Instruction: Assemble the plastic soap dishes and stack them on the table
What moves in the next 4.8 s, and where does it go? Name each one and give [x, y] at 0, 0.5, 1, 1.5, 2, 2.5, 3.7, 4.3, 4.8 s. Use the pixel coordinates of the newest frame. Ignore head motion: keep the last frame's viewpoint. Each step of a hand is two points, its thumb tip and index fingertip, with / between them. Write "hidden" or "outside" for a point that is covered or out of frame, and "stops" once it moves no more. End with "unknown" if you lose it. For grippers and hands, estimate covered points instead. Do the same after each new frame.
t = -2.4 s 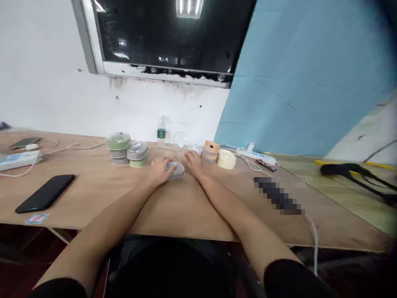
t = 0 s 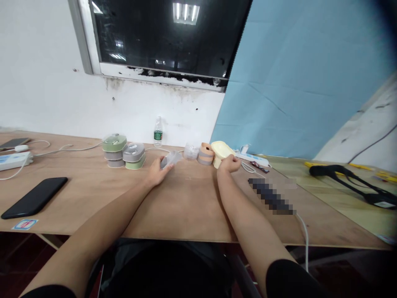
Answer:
grey soap dish body: [172, 159] [174, 161] [174, 162] [174, 163] [175, 161] [161, 154] [206, 146] stops
grey soap dish body: [134, 153] [134, 153] [134, 153] [134, 153] [134, 153] [134, 153] [134, 153] [136, 151] [175, 172]
clear soap dish lid: [133, 148] [133, 148] [133, 148] [133, 148] [133, 148] [133, 148] [133, 148] [136, 146] [176, 167]
cream soap dish tray: [222, 151] [225, 156] [233, 148] [223, 154] stops
right hand: [232, 157]/[231, 157] [232, 155]/[237, 158] [234, 155]/[239, 152] [222, 160]/[221, 156] [221, 155]/[223, 154] [167, 170]/[162, 169] [204, 156]/[203, 150] [190, 162]/[187, 161] [189, 161]/[186, 161]

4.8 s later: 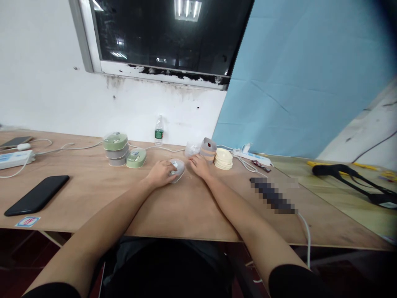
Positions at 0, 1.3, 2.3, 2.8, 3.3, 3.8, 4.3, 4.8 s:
grey soap dish body: [176, 171] [173, 174] [174, 173] [174, 174] [174, 173] [173, 171] [169, 159] [160, 149]
clear soap dish lid: [177, 166] [176, 153] [191, 149] [191, 144] stops
left hand: [178, 176]/[178, 172] [171, 163]/[167, 153] [175, 171]/[172, 162] [176, 172]/[174, 164] [176, 172]/[175, 165] [176, 174]/[170, 163] [165, 155]/[162, 156] [157, 149]/[155, 150]
right hand: [190, 160]/[187, 160] [187, 154]/[186, 157] [196, 151]/[196, 152] [192, 149]/[193, 150] unknown

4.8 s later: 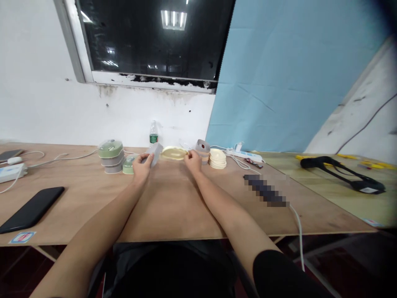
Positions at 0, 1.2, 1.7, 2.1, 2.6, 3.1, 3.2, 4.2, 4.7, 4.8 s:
grey soap dish body: [154, 154] [167, 164] [168, 165] [169, 167] [165, 161] [169, 157] [174, 146] [204, 142] stops
green soap dish body: [129, 165] [129, 165] [129, 165] [129, 165] [129, 165] [129, 165] [129, 165] [154, 162] [160, 167] [162, 171]
clear soap dish lid: [130, 159] [130, 159] [130, 159] [130, 159] [130, 159] [130, 159] [130, 159] [154, 159] [159, 163] [161, 166]
cream soap dish tray: [174, 153] [226, 148] [217, 151] stops
left hand: [153, 154]/[150, 155] [168, 167]/[163, 164] [169, 168]/[165, 166] [170, 169]/[165, 166] [160, 159]/[161, 165] unknown
right hand: [187, 156]/[187, 158] [225, 153]/[227, 149] [218, 156]/[217, 151] [218, 156]/[217, 153] [191, 161]/[190, 157] [166, 173]/[165, 172] [175, 164]/[173, 165] [205, 150]/[205, 144] [180, 168]/[176, 162] [173, 174]/[169, 166]

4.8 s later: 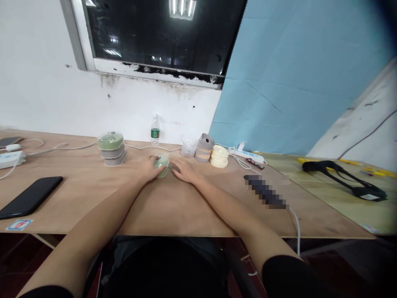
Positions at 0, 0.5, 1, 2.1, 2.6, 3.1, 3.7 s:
green soap dish body: [162, 166] [167, 165] [166, 167] [171, 158] [158, 155] [147, 152] [158, 156]
clear soap dish lid: [162, 161] [172, 148] [185, 141] [189, 144] stops
cream soap dish tray: hidden hidden hidden [171, 164] [166, 165] [157, 168] [229, 138]
left hand: [165, 166]/[159, 158] [163, 155]/[164, 149] [173, 172]/[168, 162] [165, 158]/[167, 162] unknown
right hand: [173, 170]/[169, 161] [164, 167]/[162, 157] [188, 144]/[184, 142] [178, 161]/[179, 156] [181, 163]/[179, 164] [171, 174]/[170, 174] [232, 148]/[235, 143]

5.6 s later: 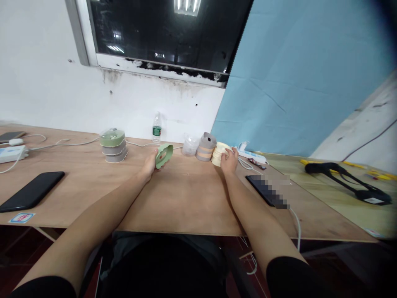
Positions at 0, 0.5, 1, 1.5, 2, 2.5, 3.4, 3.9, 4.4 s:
green soap dish body: hidden [166, 156] [172, 153] [212, 126] [209, 136] stops
green soap dish body: [112, 138] [112, 138] [112, 138] [112, 138] [112, 138] [112, 138] [175, 165] [176, 170] [173, 169]
clear soap dish lid: [112, 132] [112, 132] [112, 132] [112, 132] [112, 132] [112, 132] [175, 160] [177, 159] [180, 155]
right hand: [224, 154]/[225, 149] [199, 157]/[198, 150] [172, 170]/[169, 169] [214, 137]/[212, 134] [216, 143]/[215, 137] [178, 172]/[174, 171] [187, 164]/[187, 154] [189, 159]/[186, 161] [189, 159]/[189, 161]

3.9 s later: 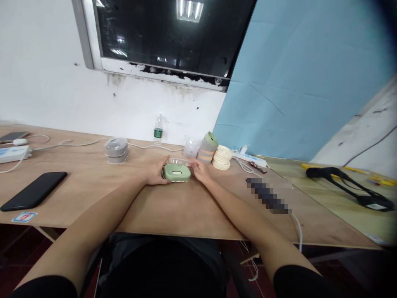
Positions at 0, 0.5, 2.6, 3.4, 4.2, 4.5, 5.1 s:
green soap dish body: [177, 172] [174, 171] [174, 170] [174, 156] [164, 149] [165, 150] [166, 152]
clear soap dish lid: [179, 161] [181, 157] [192, 146] stops
cream soap dish tray: hidden hidden hidden [174, 161] [219, 148] [231, 145] [224, 150]
left hand: [170, 182]/[168, 155] [168, 181]/[163, 153] [170, 179]/[169, 165] [165, 156]/[165, 159] [160, 153]/[157, 156] stops
right hand: [190, 162]/[187, 163] [190, 161]/[190, 163] [200, 142]/[195, 149] [183, 160]/[187, 164] unknown

